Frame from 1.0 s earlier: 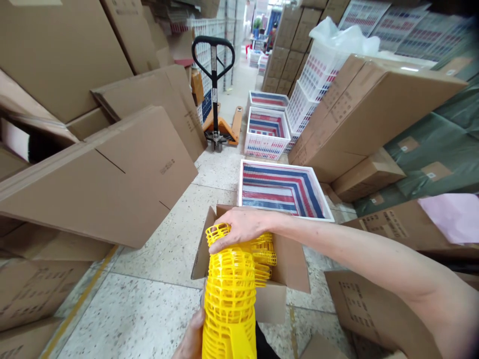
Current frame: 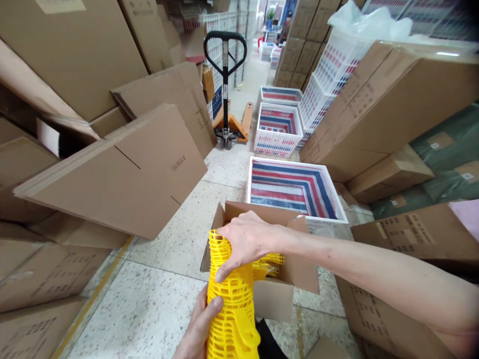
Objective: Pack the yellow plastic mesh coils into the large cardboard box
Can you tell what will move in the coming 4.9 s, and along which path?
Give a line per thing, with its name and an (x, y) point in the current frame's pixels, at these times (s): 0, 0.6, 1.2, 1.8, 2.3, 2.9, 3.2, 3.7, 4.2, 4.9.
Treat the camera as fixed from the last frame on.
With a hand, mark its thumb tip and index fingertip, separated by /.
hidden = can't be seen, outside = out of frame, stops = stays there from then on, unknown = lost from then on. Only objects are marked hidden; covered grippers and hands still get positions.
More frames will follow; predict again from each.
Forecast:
long yellow plastic mesh stack: (232, 299) (226, 301) (224, 297) (219, 295) (228, 293) (225, 294) (224, 291) (223, 289) (224, 286) (228, 289)
left hand: (219, 295)/(222, 282) (210, 259)/(225, 256) (217, 259)/(223, 254) (212, 243)/(219, 244) (228, 244)/(217, 233) (229, 265)/(214, 236) (227, 268)/(215, 240) (224, 278)/(211, 243) (237, 295)/(209, 250) (225, 294)/(219, 266)
right hand: (212, 286)/(227, 253) (210, 287)/(223, 259) (216, 274)/(229, 260) (209, 268)/(204, 240) (259, 286)/(236, 275) (251, 287)/(233, 281) (250, 289)/(235, 283) (251, 291)/(235, 285) (247, 286)/(234, 282) (249, 281)/(239, 280)

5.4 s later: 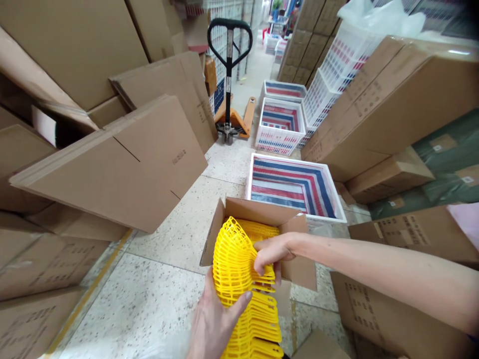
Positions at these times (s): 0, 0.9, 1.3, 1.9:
long yellow plastic mesh stack: (239, 291) (232, 296) (227, 294) (229, 304)
left hand: (243, 288)/(222, 269) (228, 306)/(226, 275) (200, 269)/(204, 246) (214, 246)/(214, 246)
right hand: (262, 276)/(247, 278) (259, 282)/(244, 282) (253, 282)/(233, 281) (221, 260)/(219, 246)

